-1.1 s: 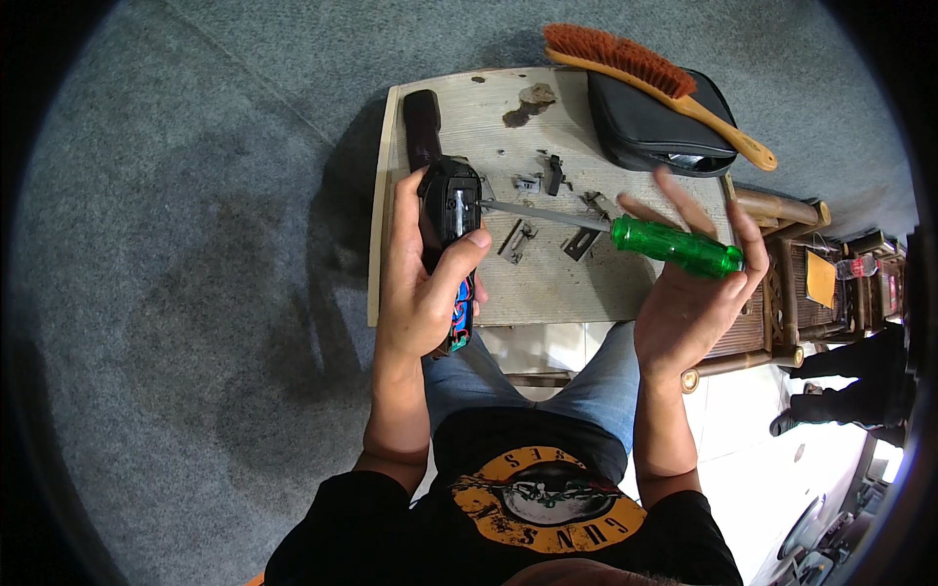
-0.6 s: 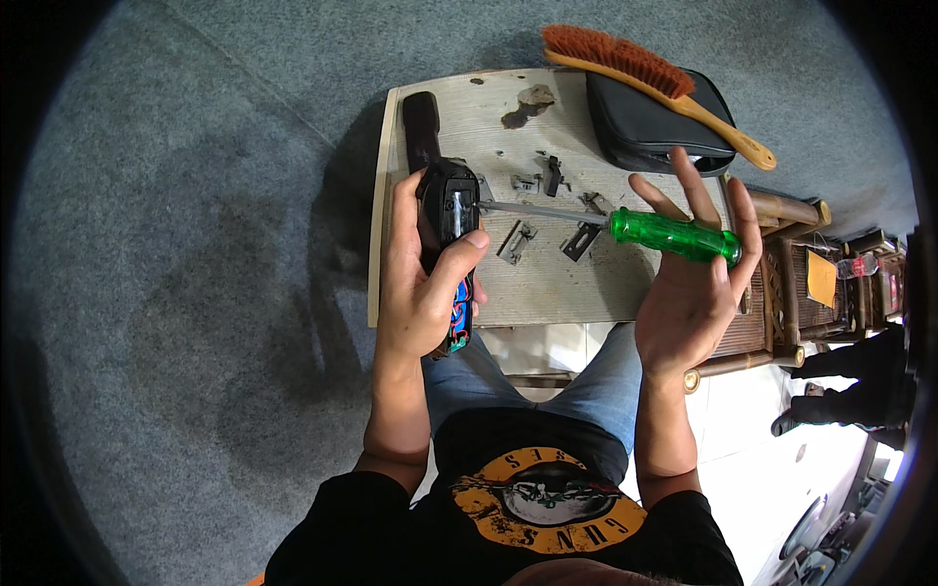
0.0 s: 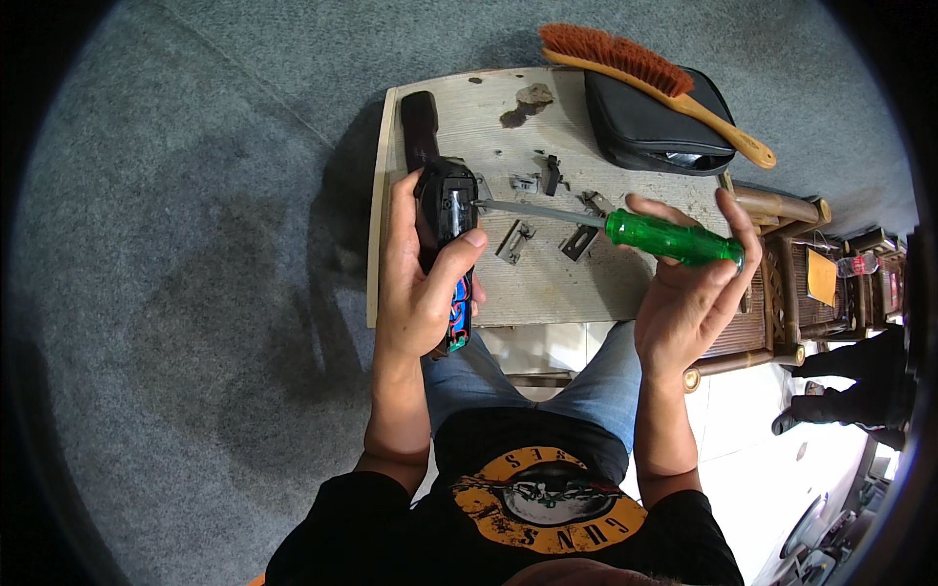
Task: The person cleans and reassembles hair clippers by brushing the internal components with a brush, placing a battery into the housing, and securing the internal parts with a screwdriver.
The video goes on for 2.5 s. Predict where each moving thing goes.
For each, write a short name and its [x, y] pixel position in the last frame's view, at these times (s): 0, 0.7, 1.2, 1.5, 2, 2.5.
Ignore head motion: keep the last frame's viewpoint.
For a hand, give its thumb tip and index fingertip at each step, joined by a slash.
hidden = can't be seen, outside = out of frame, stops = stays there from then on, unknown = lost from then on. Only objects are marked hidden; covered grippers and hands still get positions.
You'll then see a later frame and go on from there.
right hand: [724, 261]/[723, 185] [721, 305]/[725, 200] [733, 285]/[735, 198] [737, 283]/[733, 192] [750, 288]/[718, 194] [732, 273]/[728, 199]

